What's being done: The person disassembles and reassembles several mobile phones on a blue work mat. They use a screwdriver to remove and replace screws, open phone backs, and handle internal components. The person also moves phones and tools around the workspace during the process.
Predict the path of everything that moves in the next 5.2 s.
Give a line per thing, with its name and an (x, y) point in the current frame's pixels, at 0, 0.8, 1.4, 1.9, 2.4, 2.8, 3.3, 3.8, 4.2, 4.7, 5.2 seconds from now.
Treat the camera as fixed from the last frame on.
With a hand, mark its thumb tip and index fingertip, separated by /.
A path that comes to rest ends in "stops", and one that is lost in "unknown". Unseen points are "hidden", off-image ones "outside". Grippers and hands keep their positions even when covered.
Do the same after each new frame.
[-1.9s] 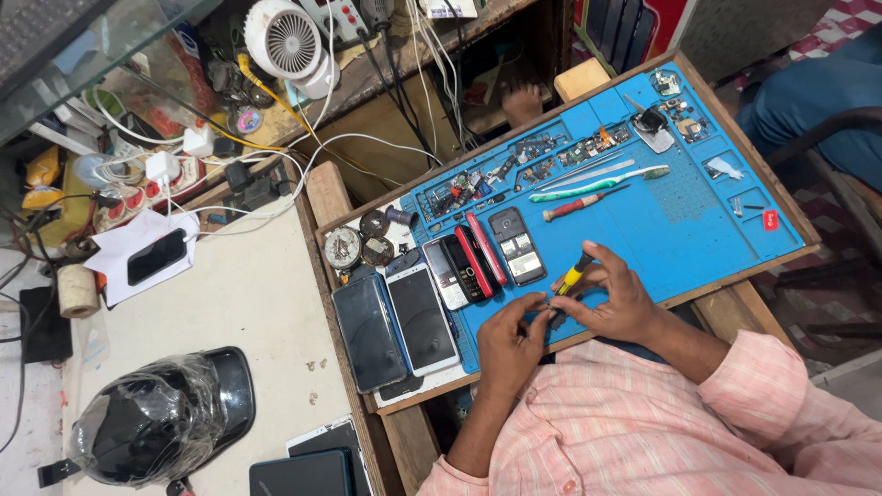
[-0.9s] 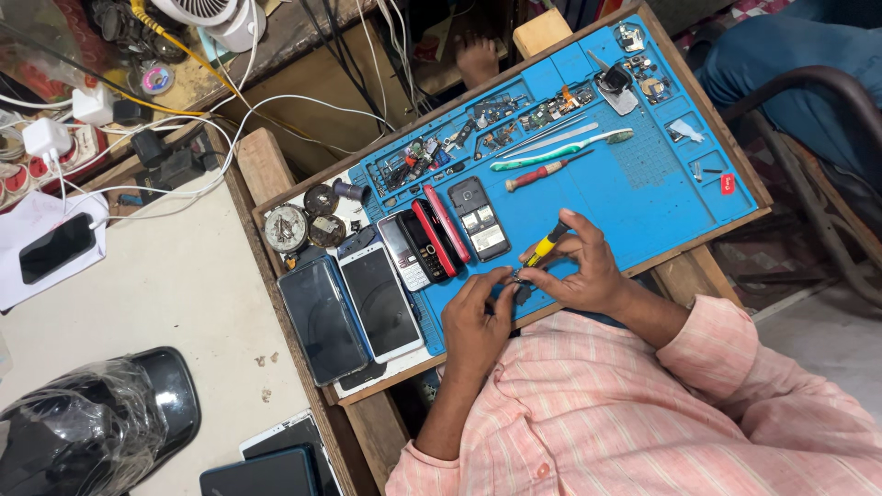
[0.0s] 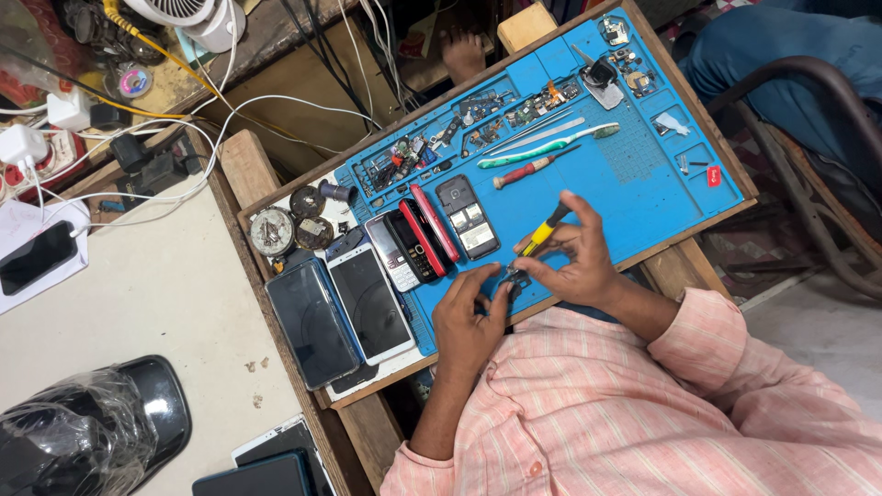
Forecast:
yellow and black screwdriver: (542, 234) (583, 195) (582, 196) (576, 202) (570, 209) (586, 200) (593, 195) (591, 201) (574, 235) stops
left hand: (507, 287)/(495, 265) (514, 295)/(497, 271) (524, 292)/(499, 258) (514, 295)/(501, 261) (516, 288)/(508, 265) (519, 293)/(516, 277) (517, 290)/(510, 282) (530, 298)/(518, 281) (530, 297)/(514, 271) stops
right hand: (524, 265)/(565, 195) (550, 218)/(624, 161) (549, 222)/(628, 155) (545, 228)/(617, 160) (544, 236)/(610, 165) (557, 229)/(627, 158) (564, 221)/(635, 152) (560, 226)/(630, 159) (545, 257)/(608, 202) (548, 262)/(603, 216) (548, 258)/(608, 207)

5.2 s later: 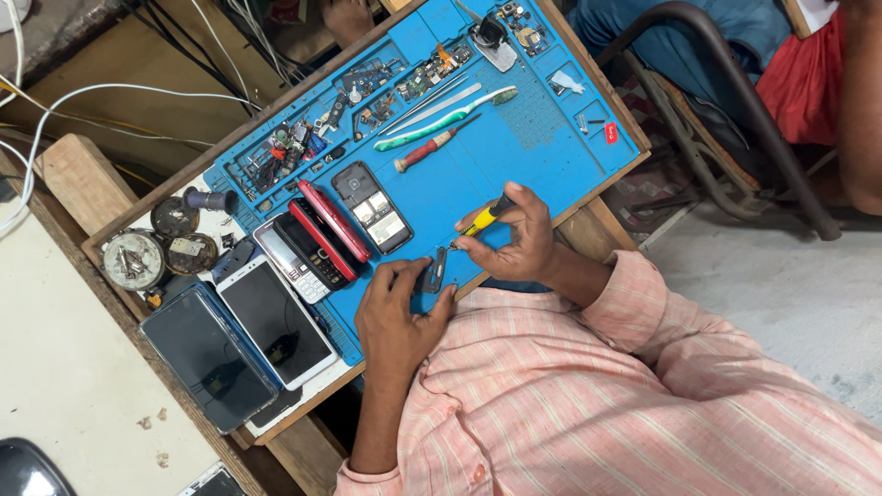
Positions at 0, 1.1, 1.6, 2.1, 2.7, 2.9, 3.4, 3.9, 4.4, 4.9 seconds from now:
yellow and black screwdriver: (484, 219) (492, 202) (485, 234) (478, 242) (480, 226) (487, 212) (489, 203) (485, 203) (460, 228) (453, 247)
small black phone component: (436, 271) (431, 276) (434, 275) (432, 277) (430, 276) (428, 280) (426, 295) (424, 285) (416, 286) (417, 287)
left hand: (450, 290)/(425, 261) (429, 286)/(425, 271) (437, 285)/(428, 269) (436, 284)/(428, 270) (435, 282)/(426, 269) (436, 284)/(422, 275) (421, 282)/(416, 278) (415, 278)/(405, 276) (435, 288)/(414, 276) (425, 286)/(416, 280)
right hand: (462, 242)/(511, 185) (465, 226)/(523, 166) (466, 252)/(505, 205) (459, 260)/(493, 217) (461, 250)/(491, 201) (468, 235)/(513, 167) (472, 226)/(516, 156) (467, 228)/(505, 160) (445, 249)/(483, 192) (439, 267)/(472, 220)

